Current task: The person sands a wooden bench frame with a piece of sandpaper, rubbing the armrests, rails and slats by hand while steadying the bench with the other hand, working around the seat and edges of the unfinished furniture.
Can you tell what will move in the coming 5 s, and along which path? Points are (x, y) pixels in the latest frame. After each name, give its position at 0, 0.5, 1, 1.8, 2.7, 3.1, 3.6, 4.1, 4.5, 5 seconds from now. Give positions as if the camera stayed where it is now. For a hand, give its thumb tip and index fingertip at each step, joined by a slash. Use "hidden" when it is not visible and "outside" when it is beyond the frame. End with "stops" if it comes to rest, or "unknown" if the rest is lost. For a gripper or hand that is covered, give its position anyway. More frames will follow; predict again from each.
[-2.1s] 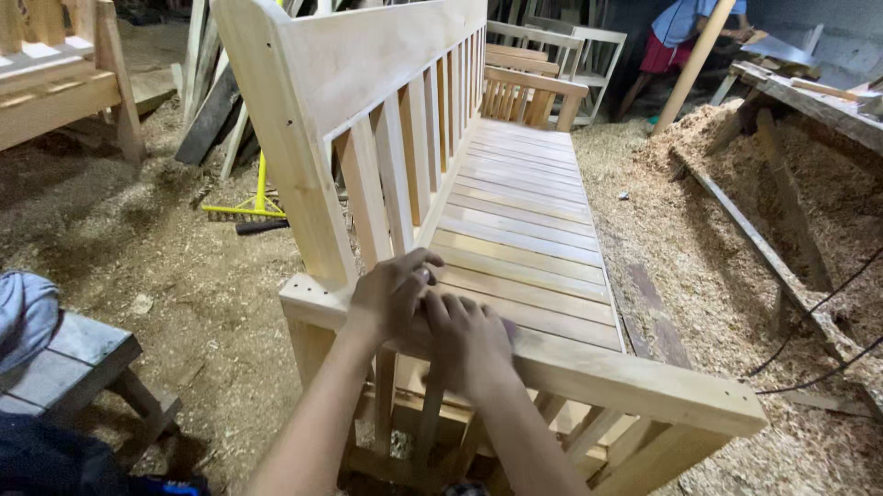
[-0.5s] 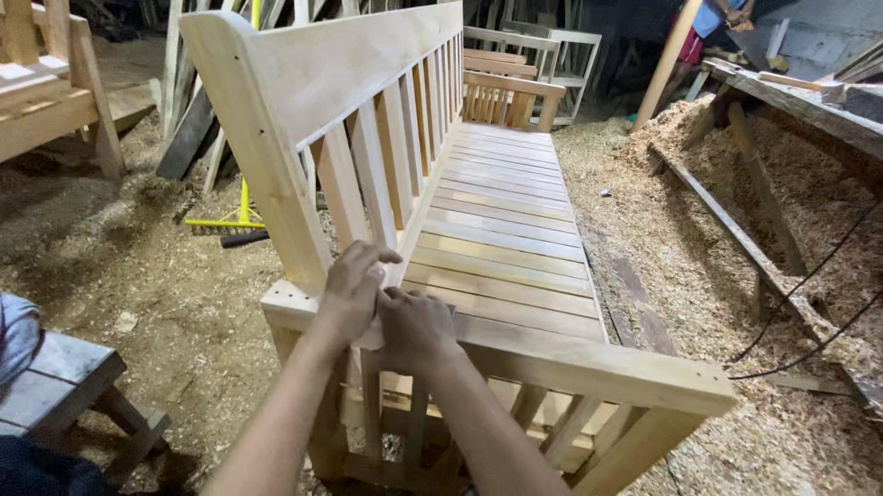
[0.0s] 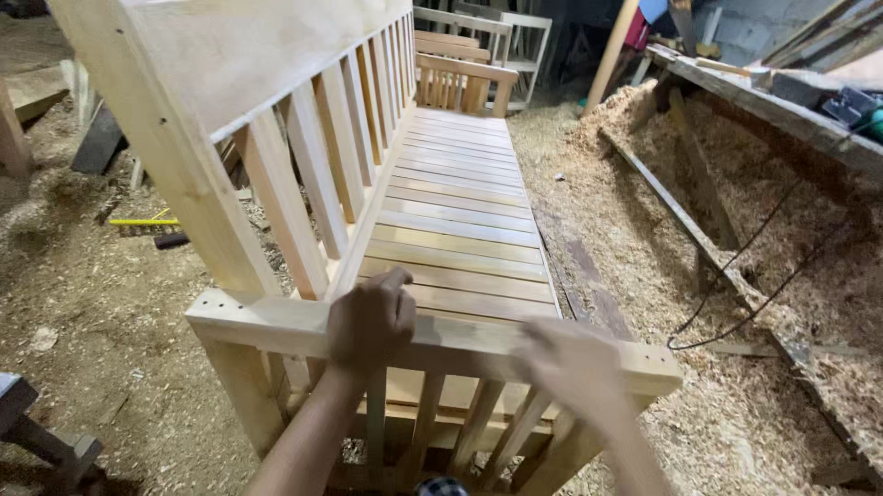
maroon sandpaper piece: (484, 320) (574, 336) (676, 355) (536, 323) (566, 340) (587, 332) (581, 333) (559, 342) (477, 337) (610, 328)
left hand: (402, 289)/(406, 279) (395, 288)/(397, 276) (395, 289)/(396, 287) (397, 287)/(395, 296) (400, 287)/(396, 297) (400, 284)/(396, 294) (396, 289)/(389, 294) (387, 288)/(387, 290) (382, 288)/(383, 287) (378, 291)/(380, 293)
right hand: (508, 345)/(518, 330) (549, 346)/(542, 340) (598, 335)/(591, 331) (539, 329)/(535, 335) (522, 325)/(523, 304) (558, 324)/(546, 329) (555, 345)/(541, 342) (567, 357)/(546, 336) (467, 343)/(458, 335) (617, 339)/(609, 332)

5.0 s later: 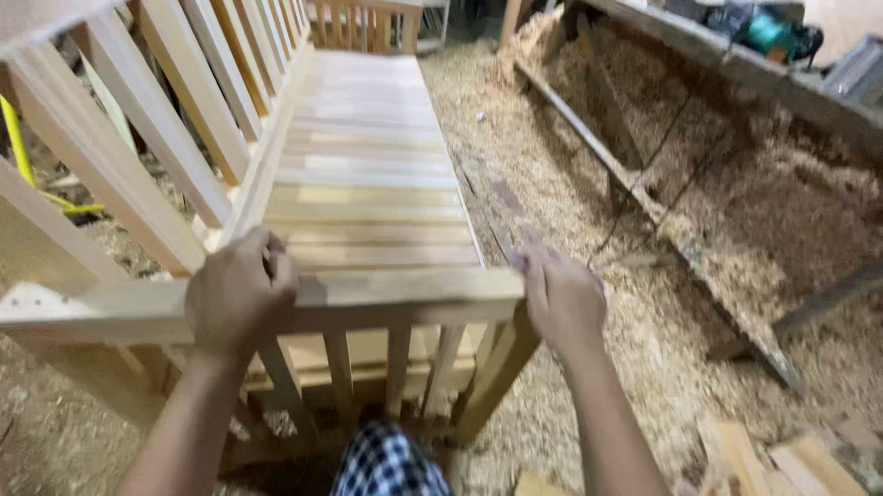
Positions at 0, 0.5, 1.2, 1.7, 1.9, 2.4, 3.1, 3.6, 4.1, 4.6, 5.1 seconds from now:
maroon sandpaper piece: (524, 259) (528, 264) (547, 272) (478, 278) (507, 274) (497, 273) (485, 279) (345, 298) (249, 302) (217, 304) (310, 299)
left hand: (274, 257)/(280, 259) (272, 259)/(276, 259) (276, 257)/(282, 260) (252, 249)/(260, 251) (214, 242)/(216, 239) (210, 239)/(222, 244) (221, 235)/(236, 232) (158, 254)/(177, 231) (144, 256)/(167, 215) (146, 253)/(163, 211) (153, 252)/(165, 214)
right hand: (531, 268)/(525, 263) (539, 279)/(535, 259) (509, 279)/(510, 258) (454, 313)/(455, 275) (481, 293)/(487, 242) (483, 272)/(473, 266) (470, 268)/(462, 260) (349, 324)/(349, 264) (252, 335)/(218, 257) (211, 319)/(186, 253) (284, 345)/(277, 257)

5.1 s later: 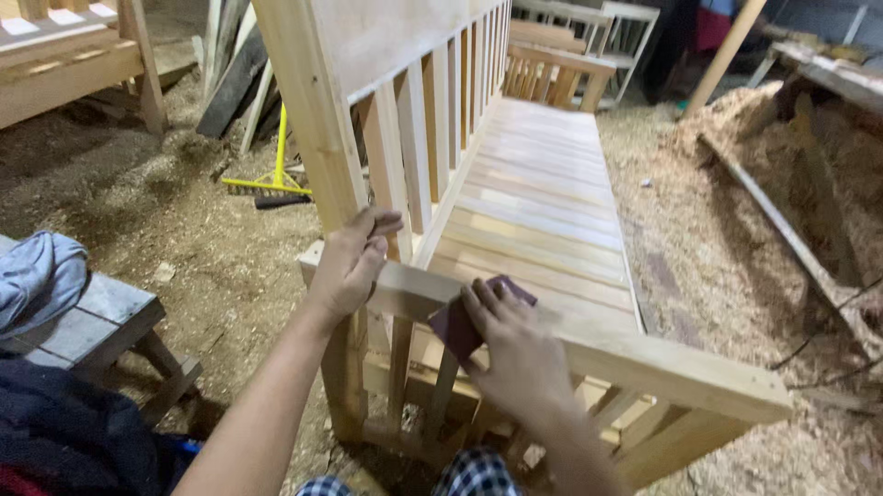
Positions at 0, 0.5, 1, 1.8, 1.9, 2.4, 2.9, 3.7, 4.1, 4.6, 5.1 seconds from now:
maroon sandpaper piece: (476, 316) (604, 349) (480, 306) (688, 380) (737, 390) (729, 391) (730, 380) (644, 360) (747, 395) (709, 357) (705, 399)
left hand: (380, 241)/(392, 213) (421, 260)/(419, 240) (412, 255)/(419, 231) (570, 304)/(563, 284) (599, 313)/(582, 314) (594, 313)/(575, 319) (590, 309)/(570, 321) (584, 304)/(572, 309) (580, 302)/(570, 309) (581, 305)/(566, 313) (586, 305)/(573, 311)
right hand: (443, 348)/(460, 271) (568, 376)/(592, 320) (455, 364)/(483, 290) (650, 371)/(642, 371) (707, 384)/(705, 377) (679, 374)/(690, 351) (690, 369)/(706, 353) (634, 375)/(625, 365) (711, 391)/(698, 366) (714, 378)/(708, 363) (619, 408)/(666, 383)

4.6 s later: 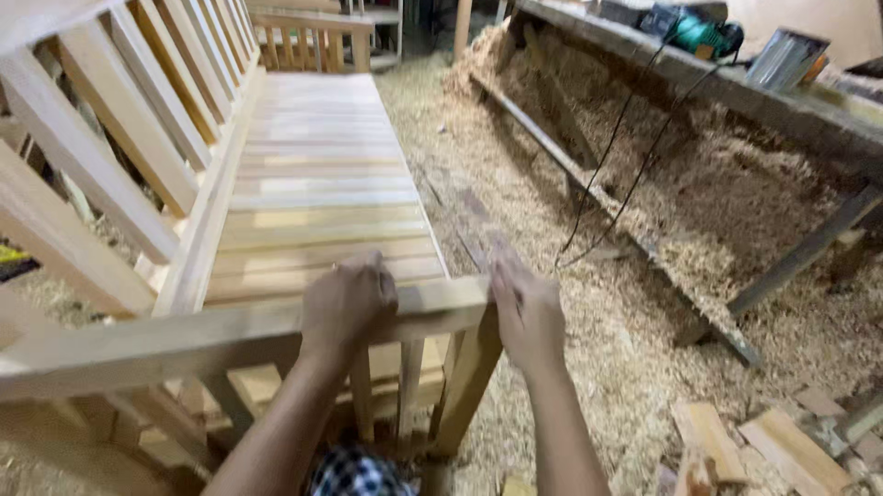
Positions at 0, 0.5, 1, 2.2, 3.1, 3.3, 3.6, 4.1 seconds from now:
maroon sandpaper piece: (497, 269) (506, 303) (501, 300) (532, 301) (255, 288) (413, 263) (265, 276) (297, 286)
left hand: (378, 268)/(371, 281) (380, 268)/(375, 277) (379, 264)/(374, 273) (337, 274)/(337, 278) (199, 268)/(211, 253) (213, 271)/(219, 258) (205, 270)/(197, 239) (142, 284)/(143, 258)
right hand: (502, 285)/(501, 273) (450, 343)/(476, 304) (450, 335)/(468, 297) (514, 315)/(524, 287) (256, 288)/(273, 301) (410, 266)/(427, 290) (266, 275)/(280, 287) (303, 287)/(316, 306)

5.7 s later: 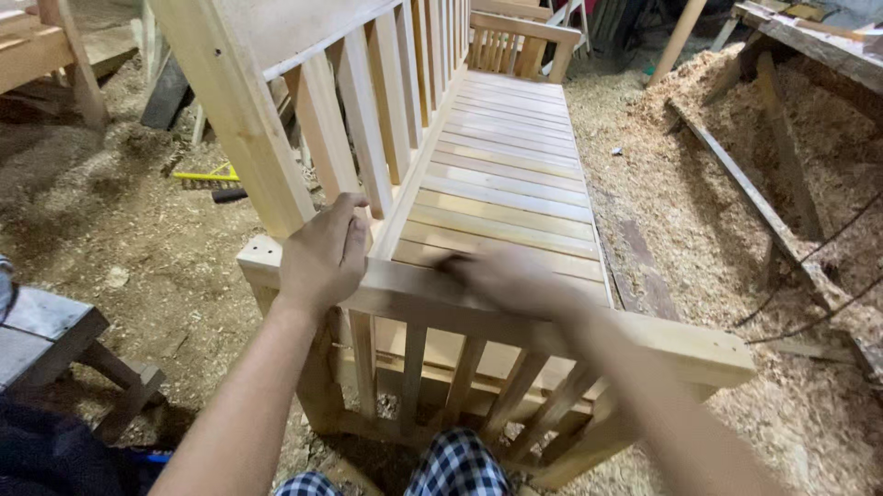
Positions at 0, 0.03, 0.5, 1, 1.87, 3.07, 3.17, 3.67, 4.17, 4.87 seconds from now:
maroon sandpaper piece: (453, 267) (492, 272) (378, 243) (393, 249) (602, 290) (635, 295) (652, 288) (619, 281) (559, 279) (590, 290)
left hand: (362, 220)/(365, 203) (362, 220)/(365, 203) (360, 219)/(364, 201) (361, 213)/(363, 185) (355, 214)/(349, 178) (365, 219)/(373, 201) (376, 228)/(374, 231) (549, 302)/(524, 311) (422, 242)/(407, 258) (424, 230)/(412, 242)
right hand: (469, 276)/(478, 286) (499, 279)/(497, 287) (381, 239)/(404, 273) (410, 256)/(413, 269) (598, 294)/(586, 297) (618, 290)/(614, 296) (663, 291)/(671, 313) (628, 285)/(640, 311) (570, 286)/(575, 315) (579, 290)/(572, 308)

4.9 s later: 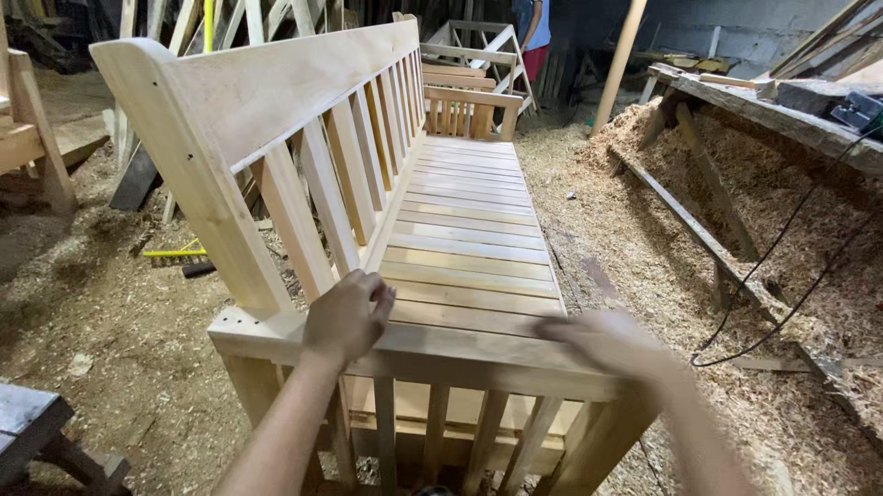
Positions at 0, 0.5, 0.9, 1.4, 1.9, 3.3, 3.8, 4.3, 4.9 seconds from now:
maroon sandpaper piece: (552, 328) (661, 363) (486, 359) (654, 423) (643, 399) (639, 421) (636, 421) stops
left hand: (391, 286)/(381, 299) (373, 291)/(373, 299) (364, 292)/(363, 300) (480, 329)/(459, 324) (605, 397)/(559, 343) (613, 396)/(562, 355) (615, 395)/(558, 358) (613, 394)/(560, 352) (613, 395)/(553, 354)
right hand: (542, 328)/(539, 347) (656, 369)/(639, 356) (487, 392)/(491, 353) (664, 424)/(637, 433) (632, 418)/(626, 402) (637, 433)/(634, 418) (629, 434)/(643, 409) (623, 434)/(638, 410) (622, 433)/(626, 412)

